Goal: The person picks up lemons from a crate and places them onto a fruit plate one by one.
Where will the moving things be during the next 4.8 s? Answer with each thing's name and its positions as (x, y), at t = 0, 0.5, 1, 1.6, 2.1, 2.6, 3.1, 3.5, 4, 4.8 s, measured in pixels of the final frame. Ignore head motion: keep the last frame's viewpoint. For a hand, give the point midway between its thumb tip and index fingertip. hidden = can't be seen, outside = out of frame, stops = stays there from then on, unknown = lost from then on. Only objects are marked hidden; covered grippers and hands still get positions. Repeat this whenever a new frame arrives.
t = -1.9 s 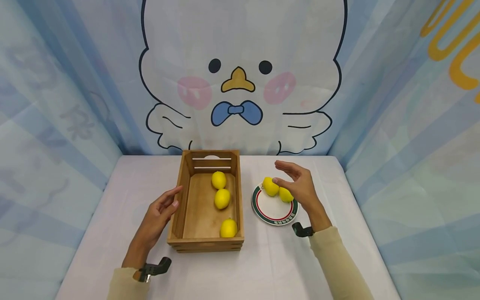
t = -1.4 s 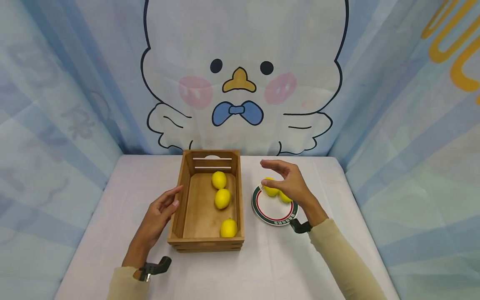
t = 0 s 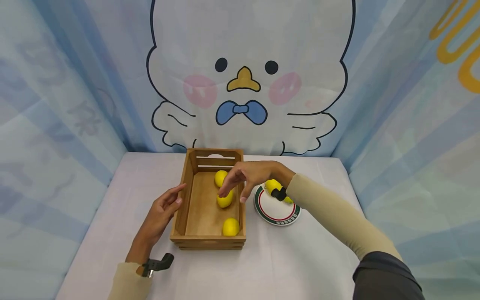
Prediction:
right hand: (231, 198) (225, 209) (223, 216) (225, 223) (226, 226) stops

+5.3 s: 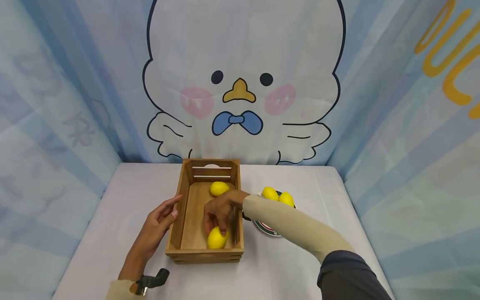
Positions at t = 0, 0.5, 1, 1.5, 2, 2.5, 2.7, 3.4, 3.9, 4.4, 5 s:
yellow lemon: (217, 238) (214, 234) (212, 228) (212, 222) (218, 211) (228, 203) (234, 197) (255, 183) (266, 187) (271, 197) (273, 208)
right hand: (219, 234) (216, 229) (214, 224) (214, 218) (221, 207) (233, 199) (239, 194) (259, 183) (270, 187) (274, 198) (276, 208)

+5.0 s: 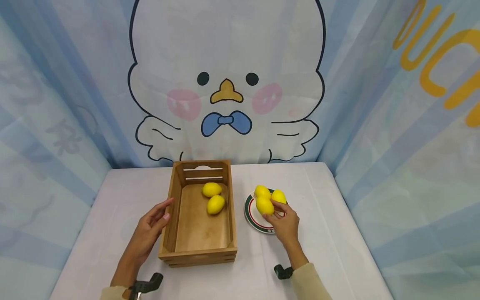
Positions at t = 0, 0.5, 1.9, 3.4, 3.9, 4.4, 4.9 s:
right hand: (268, 206) (269, 208) (266, 199) (235, 179) (226, 181) (218, 184) (214, 190)

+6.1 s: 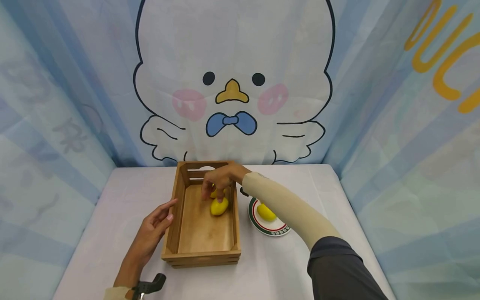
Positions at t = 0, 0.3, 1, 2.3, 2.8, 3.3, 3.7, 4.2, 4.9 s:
yellow lemon: (219, 206) (219, 206) (218, 206) (211, 204) (205, 200) (204, 198) (205, 193) (210, 189) (233, 184)
right hand: (214, 201) (216, 203) (218, 204) (212, 203) (205, 200) (205, 198) (206, 193) (211, 189) (234, 183)

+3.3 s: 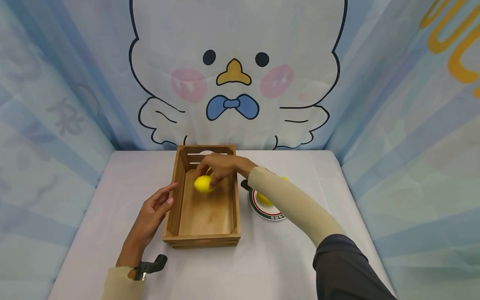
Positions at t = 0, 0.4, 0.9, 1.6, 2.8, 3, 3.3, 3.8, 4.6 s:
yellow lemon: (205, 184) (205, 180) (211, 175) (234, 171) (268, 181) (270, 184) (276, 189) (281, 196) (285, 204)
right hand: (205, 184) (207, 179) (211, 175) (235, 170) (269, 179) (272, 182) (277, 186) (283, 194) (286, 200)

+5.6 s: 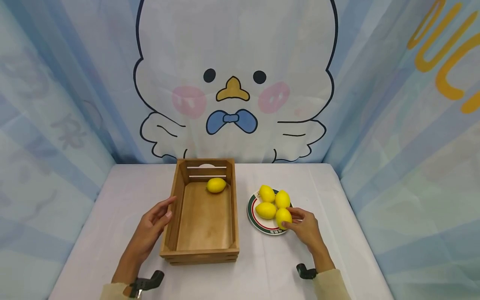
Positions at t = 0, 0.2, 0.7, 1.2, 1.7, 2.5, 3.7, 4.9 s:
right hand: (285, 214) (284, 214) (285, 215) (288, 212) (291, 196) (272, 178) (232, 169) (209, 179)

